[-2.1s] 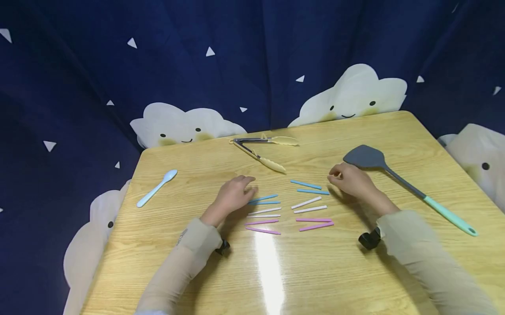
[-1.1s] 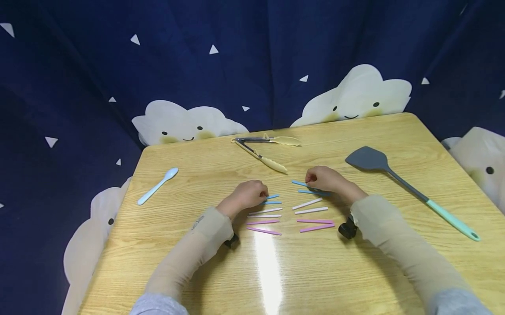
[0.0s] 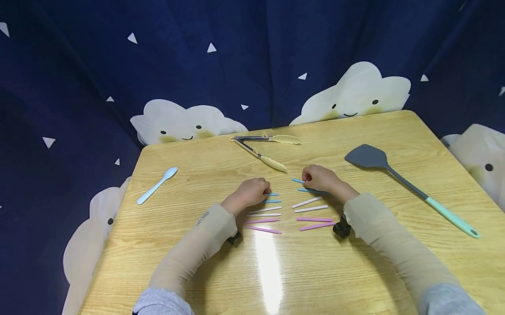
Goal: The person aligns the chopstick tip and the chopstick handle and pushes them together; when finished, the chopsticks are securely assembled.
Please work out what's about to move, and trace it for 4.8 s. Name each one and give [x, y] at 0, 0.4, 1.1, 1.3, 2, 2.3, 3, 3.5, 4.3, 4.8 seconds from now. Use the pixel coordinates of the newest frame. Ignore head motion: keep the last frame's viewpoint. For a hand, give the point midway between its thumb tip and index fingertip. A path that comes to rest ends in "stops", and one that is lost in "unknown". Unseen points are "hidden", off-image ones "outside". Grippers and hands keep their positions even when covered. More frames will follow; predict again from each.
blue chopstick tip: [267, 195] [267, 193] [264, 185] [261, 180] [261, 174] [266, 174] [270, 174] stops
blue chopstick handle: [305, 182] [306, 181] [309, 175] [308, 173] [308, 166] [307, 167] [306, 168] stops
left hand: [269, 195] [268, 192] [266, 184] [263, 180] [265, 173] [269, 175] [272, 174] stops
right hand: [306, 184] [308, 183] [310, 177] [308, 174] [310, 167] [308, 168] [308, 169] [306, 170] stops

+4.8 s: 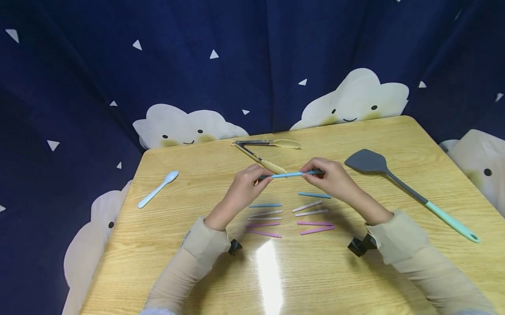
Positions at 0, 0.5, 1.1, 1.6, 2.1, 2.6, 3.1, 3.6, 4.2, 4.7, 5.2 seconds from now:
blue chopstick tip: [273, 177] [274, 177] [273, 171] [273, 175] [245, 182] [209, 207] [196, 218] [199, 213] [196, 221] stops
blue chopstick handle: [304, 173] [303, 174] [303, 169] [302, 174] [275, 170] [225, 184] [205, 194] stops
left hand: [275, 178] [277, 178] [277, 174] [274, 177] [247, 184] [213, 208] [198, 219] [204, 212] [264, 205] [273, 207] [272, 203]
right hand: [304, 175] [306, 175] [305, 170] [308, 174] [321, 176] [323, 181] [323, 186] [317, 191] [310, 195] stops

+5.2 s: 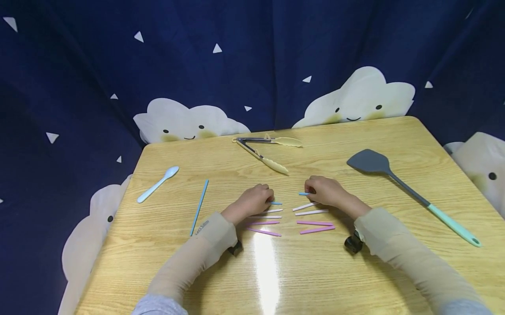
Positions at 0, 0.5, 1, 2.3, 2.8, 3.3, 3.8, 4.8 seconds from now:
blue chopstick tip: [271, 203] [271, 198] [268, 190] [270, 172] [274, 172] stops
blue chopstick handle: [311, 193] [312, 191] [316, 182] [319, 171] [316, 172] [310, 173] stops
left hand: [273, 202] [274, 198] [271, 189] [273, 173] [277, 175] stops
right hand: [309, 195] [309, 193] [313, 185] [317, 172] [314, 173] stops

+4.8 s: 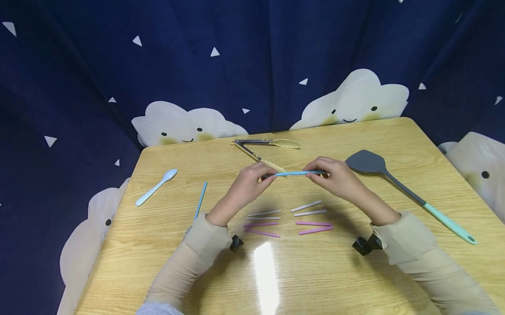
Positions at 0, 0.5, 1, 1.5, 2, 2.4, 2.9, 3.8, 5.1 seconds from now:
blue chopstick tip: [275, 175] [277, 175] [278, 177] [278, 177] [272, 181] [242, 187] [200, 200] [187, 215] [186, 220]
blue chopstick handle: [305, 172] [306, 173] [307, 174] [307, 175] [300, 178] [272, 175] [216, 174] [197, 190] [196, 193]
left hand: [279, 176] [281, 175] [282, 177] [282, 178] [273, 183] [243, 189] [202, 202] [191, 215] [231, 202]
right hand: [308, 175] [308, 174] [309, 176] [309, 176] [309, 171] [318, 169] [318, 186] [319, 193] [317, 196]

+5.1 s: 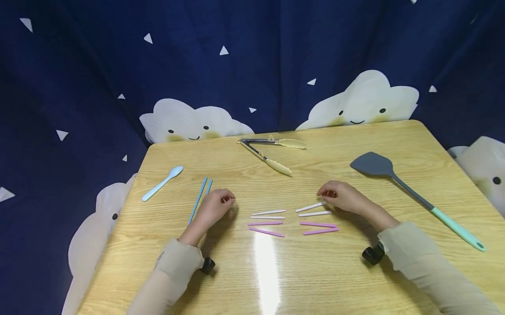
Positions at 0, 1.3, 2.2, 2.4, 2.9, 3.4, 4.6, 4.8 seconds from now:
white chopstick tip: [269, 213] [274, 209] [270, 189] [271, 184] [272, 177] [276, 176] stops
white chopstick handle: [311, 207] [310, 208] [317, 188] [317, 182] [317, 176] [316, 174] [311, 174] [310, 174]
left hand: [237, 200] [279, 210] [276, 191] [276, 185] [275, 179] [278, 176] stops
right hand: [322, 197] [313, 208] [321, 189] [322, 183] [323, 177] [322, 175] [317, 177] [316, 176]

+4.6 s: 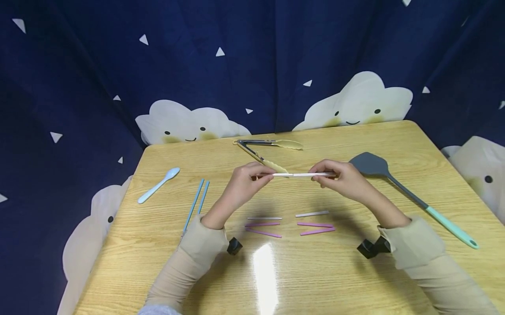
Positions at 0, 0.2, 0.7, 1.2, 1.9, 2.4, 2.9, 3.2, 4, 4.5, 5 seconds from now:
white chopstick tip: [273, 175] [273, 175] [276, 176] [278, 178] [278, 178] [277, 179] [273, 181] [268, 179] [214, 191] [178, 215] [175, 229]
white chopstick handle: [308, 174] [307, 174] [308, 174] [308, 175] [308, 176] [307, 177] [303, 178] [298, 175] [242, 175] [192, 187] [186, 201]
left hand: [277, 175] [276, 175] [279, 176] [281, 178] [280, 179] [279, 180] [275, 181] [270, 180] [216, 193] [181, 216] [177, 229]
right hand: [314, 177] [313, 177] [315, 175] [315, 177] [314, 178] [312, 179] [308, 179] [303, 176] [311, 189] [319, 200] [318, 210]

